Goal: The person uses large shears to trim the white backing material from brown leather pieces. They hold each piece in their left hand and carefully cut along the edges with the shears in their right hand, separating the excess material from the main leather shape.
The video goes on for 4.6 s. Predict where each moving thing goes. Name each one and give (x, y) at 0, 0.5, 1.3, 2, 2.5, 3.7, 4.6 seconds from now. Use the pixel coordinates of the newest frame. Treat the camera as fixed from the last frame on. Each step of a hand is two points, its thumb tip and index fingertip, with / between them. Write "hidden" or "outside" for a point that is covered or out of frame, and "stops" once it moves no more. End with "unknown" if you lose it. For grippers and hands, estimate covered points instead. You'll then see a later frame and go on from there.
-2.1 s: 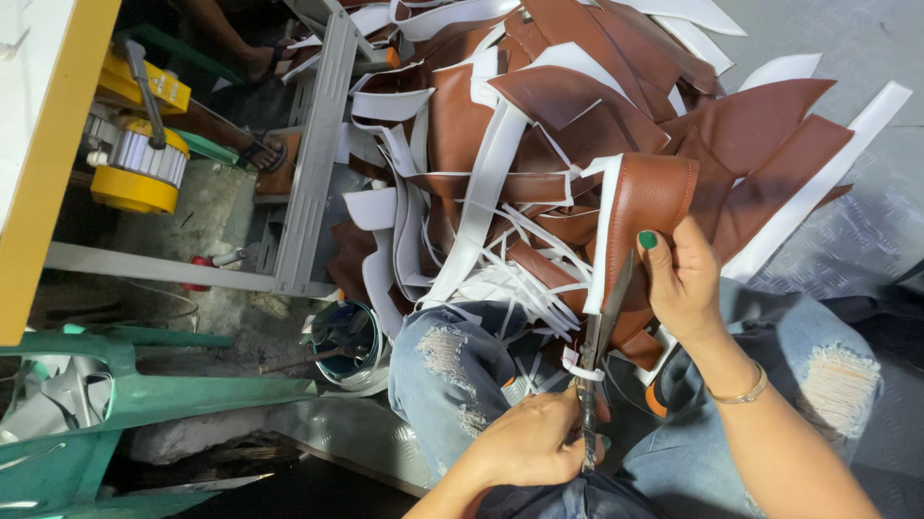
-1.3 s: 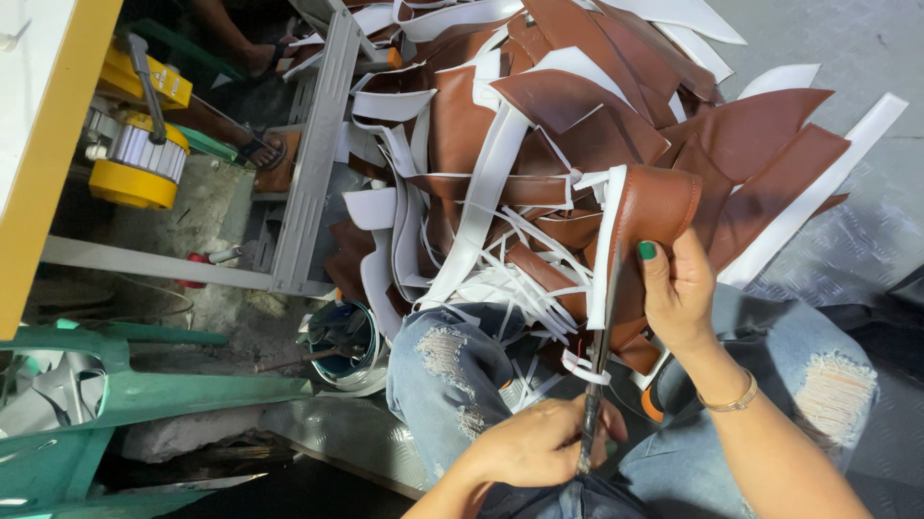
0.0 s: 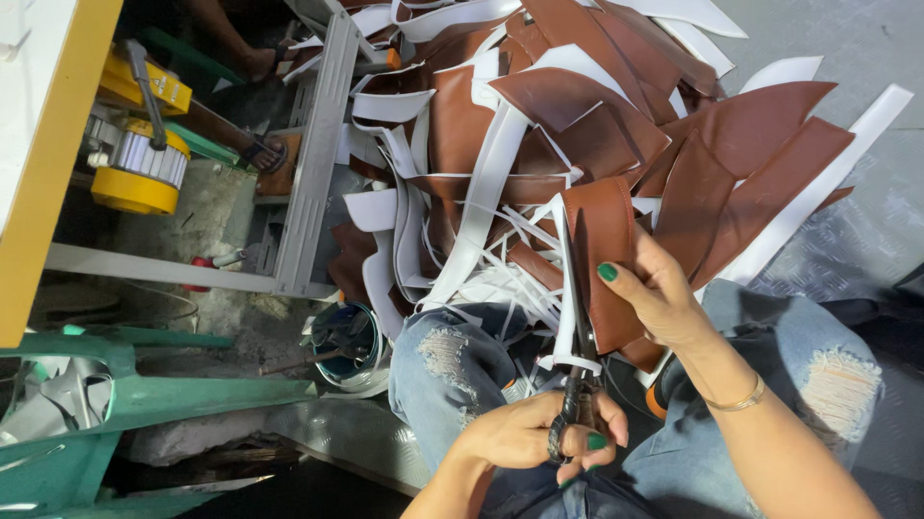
large metal shears: (583, 353) (601, 385) (602, 377) (581, 341) (593, 378) (603, 368) (585, 366)
long narrow brown leather strip with white backing: (606, 252) (640, 256) (626, 255) (599, 260) (623, 262) (624, 246) (628, 271)
left hand: (593, 443)/(613, 443) (599, 472)/(611, 467) (601, 480)/(623, 475) (594, 420)/(616, 425) (591, 459)/(599, 448) (610, 460)/(628, 460) (595, 436)/(609, 428)
right hand: (608, 269)/(599, 218) (665, 208)/(646, 196) (639, 214)/(628, 223) (612, 239)/(606, 229) (653, 203)/(607, 214) (632, 227)/(622, 209) (671, 210)/(603, 223)

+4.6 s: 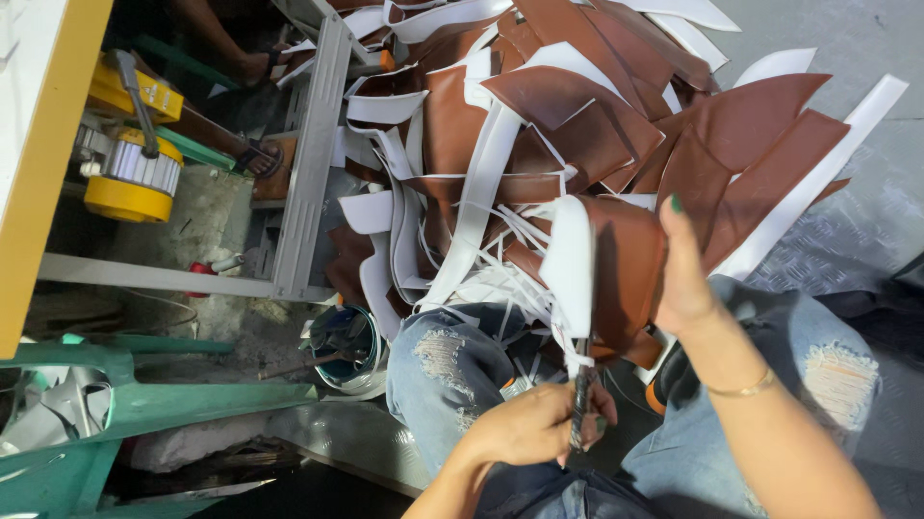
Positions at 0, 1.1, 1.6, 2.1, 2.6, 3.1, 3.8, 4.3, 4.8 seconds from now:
large metal shears: (582, 363) (600, 376) (602, 361) (589, 348) (596, 379) (599, 380) (611, 375) (608, 358) (608, 356)
long narrow brown leather strip with white backing: (624, 267) (644, 202) (623, 224) (601, 237) (639, 196) (636, 204) (642, 230) (626, 219) (623, 221)
left hand: (592, 433)/(607, 425) (590, 473)/(625, 464) (607, 456)/(622, 462) (595, 441)/(619, 439) (587, 446)/(601, 427) (594, 474)/(612, 472) (603, 482)/(628, 485) (605, 462)/(630, 460) (615, 448)/(628, 461)
right hand: (666, 205)/(598, 219) (656, 210)/(645, 186) (638, 224)/(623, 205) (614, 244)/(600, 221) (652, 209)/(641, 184) (646, 210)/(631, 193) (658, 212)/(641, 200) (635, 226)/(622, 206) (635, 230)/(620, 210)

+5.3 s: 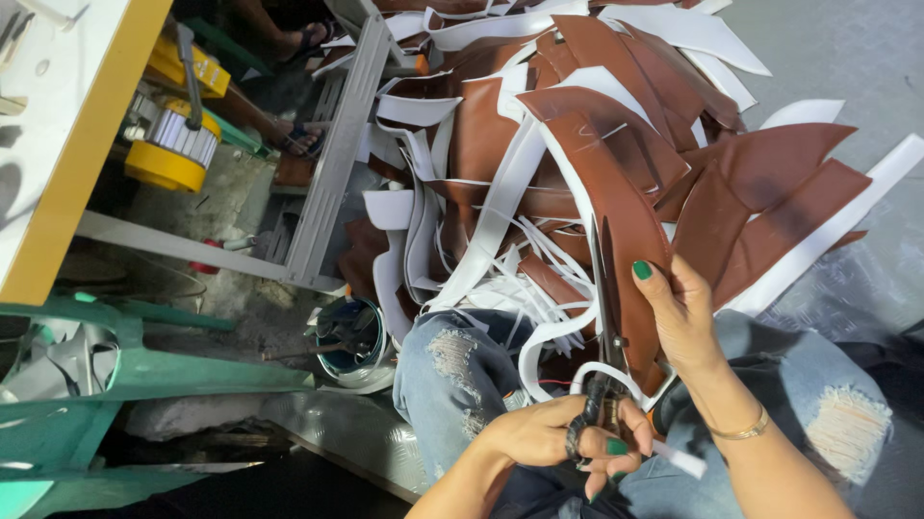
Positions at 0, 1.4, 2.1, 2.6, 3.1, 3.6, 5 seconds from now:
large metal shears: (612, 353) (618, 376) (602, 355) (611, 365) (612, 374) (616, 366) (580, 323)
long narrow brown leather strip with white backing: (630, 245) (646, 236) (647, 240) (665, 258) (666, 268) (655, 274) (612, 286)
left hand: (610, 451)/(636, 452) (621, 462)/(631, 467) (602, 417)/(591, 393) (597, 433)/(609, 408) (602, 441)/(619, 427) (621, 455)/(645, 450) (607, 399)/(625, 403)
right hand: (641, 270)/(630, 243) (671, 254)/(654, 270) (665, 263)/(655, 262) (679, 254)/(655, 259) (678, 261)/(659, 258) (655, 268)/(642, 259) (605, 293)/(585, 291)

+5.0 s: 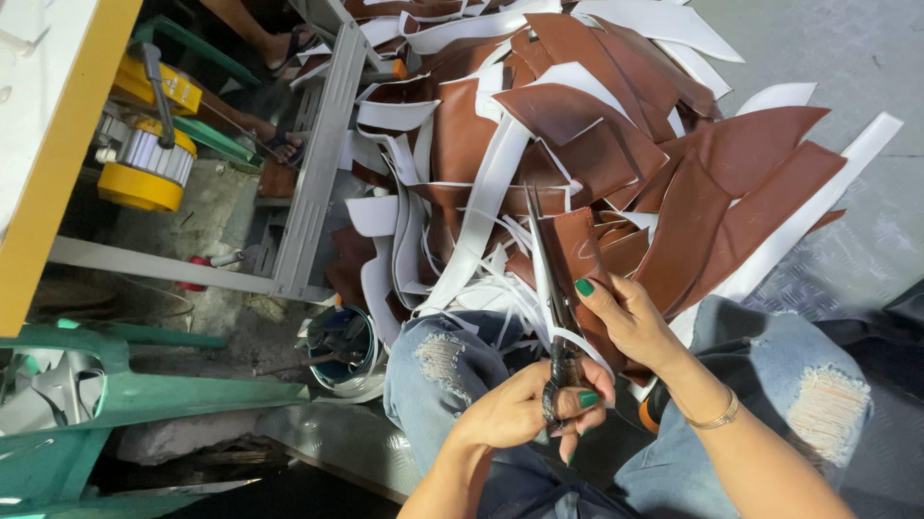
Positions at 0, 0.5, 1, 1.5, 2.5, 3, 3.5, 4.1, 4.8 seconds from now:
large metal shears: (560, 320) (550, 294) (479, 226) (443, 229) (481, 235) (612, 355) (622, 359) (621, 355) (594, 337)
long narrow brown leather strip with white backing: (592, 281) (592, 276) (635, 264) (656, 269) (623, 239) hidden hidden hidden hidden
wide curved brown leather panel with white backing: (580, 133) (580, 133) (580, 133) (580, 133) outside (751, 131) (704, 170) (689, 174) (676, 191)
left hand: (589, 395)/(608, 398) (575, 365)/(589, 370) (512, 239)/(525, 246) (485, 249)/(502, 255) (516, 255)/(528, 264) (617, 448)/(630, 423) (620, 469)/(659, 444) (618, 468)/(657, 462) (613, 451)/(639, 433)
right hand: (585, 288)/(566, 287) (590, 281)/(571, 283) (636, 245)/(622, 236) (700, 116)/(759, 85) (643, 47)/(646, 52) (815, 172)/(787, 137) (776, 202)/(754, 167) (758, 204)/(739, 177) (717, 212)/(702, 198)

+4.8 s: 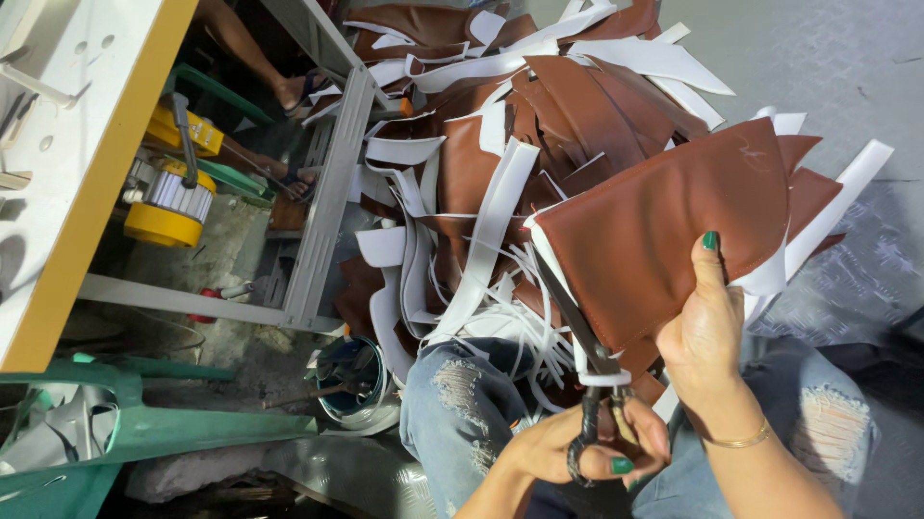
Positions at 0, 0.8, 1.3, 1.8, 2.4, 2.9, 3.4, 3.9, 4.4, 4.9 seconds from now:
large metal shears: (598, 360) (573, 347) (558, 346) (560, 367) (598, 444) (599, 444) (596, 444) (596, 434) (609, 433) (617, 432)
wide curved brown leather panel with white backing: (664, 231) (699, 216) (690, 210) (690, 201) (723, 209) (704, 218) (708, 221) (662, 225) (644, 240) (665, 231)
left hand: (620, 474)/(645, 456) (605, 448)/(634, 431) (596, 439)/(619, 431) (603, 467)/(617, 467) outside outside outside outside outside outside
right hand: (709, 239)/(694, 225) (715, 241)/(722, 207) (706, 242)/(712, 211) (719, 230)/(734, 180) (758, 228)/(758, 168) (733, 231)/(735, 183) (738, 233)/(741, 182) (696, 253)/(688, 209) (687, 262)/(679, 214) (694, 259)/(691, 209)

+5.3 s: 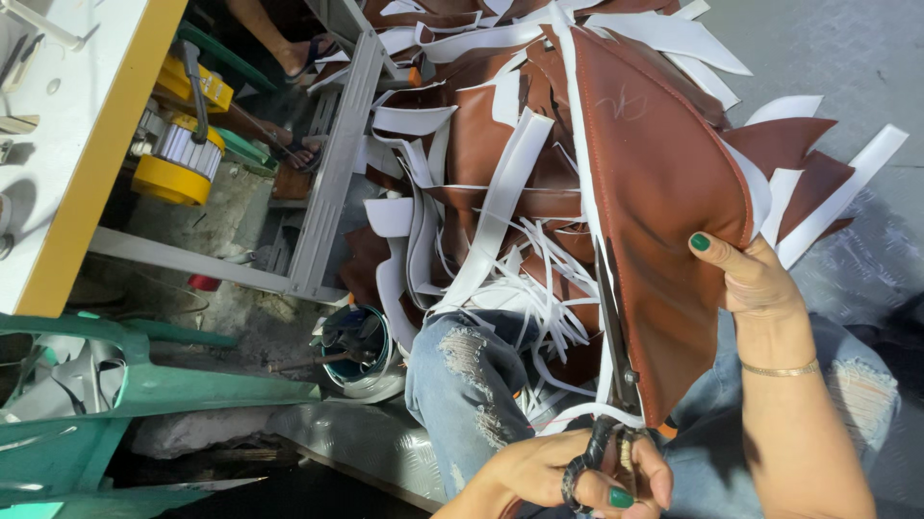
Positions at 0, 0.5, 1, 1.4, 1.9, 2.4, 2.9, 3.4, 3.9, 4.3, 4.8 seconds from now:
large metal shears: (621, 386) (608, 366) (598, 356) (595, 355) (594, 372) (580, 366) (582, 366) (571, 351) (567, 355) (561, 350) (544, 329)
wide curved brown leather panel with white backing: (657, 216) (639, 228) (626, 240) (632, 237) (654, 243) (639, 250) (645, 240) (634, 256) (632, 259) (630, 269) (629, 296)
left hand: (608, 507)/(640, 500) (603, 482)/(638, 484) (603, 475)/(628, 472) (609, 466)/(633, 469) (595, 473)/(617, 469) (569, 472)/(607, 459) (580, 463)/(605, 463) (574, 451)/(609, 436) (582, 451)/(608, 437) (580, 436)/(602, 428) (565, 424)/(586, 406)
right hand: (697, 241)/(692, 195) (681, 255)/(665, 215) (669, 266)/(655, 226) (669, 267)/(656, 226) (828, 233)/(711, 176) (674, 249)/(668, 198) (683, 240)/(677, 196) (670, 262)/(666, 202) (672, 263)/(672, 194) (669, 274)/(667, 204) (671, 292)/(656, 226)

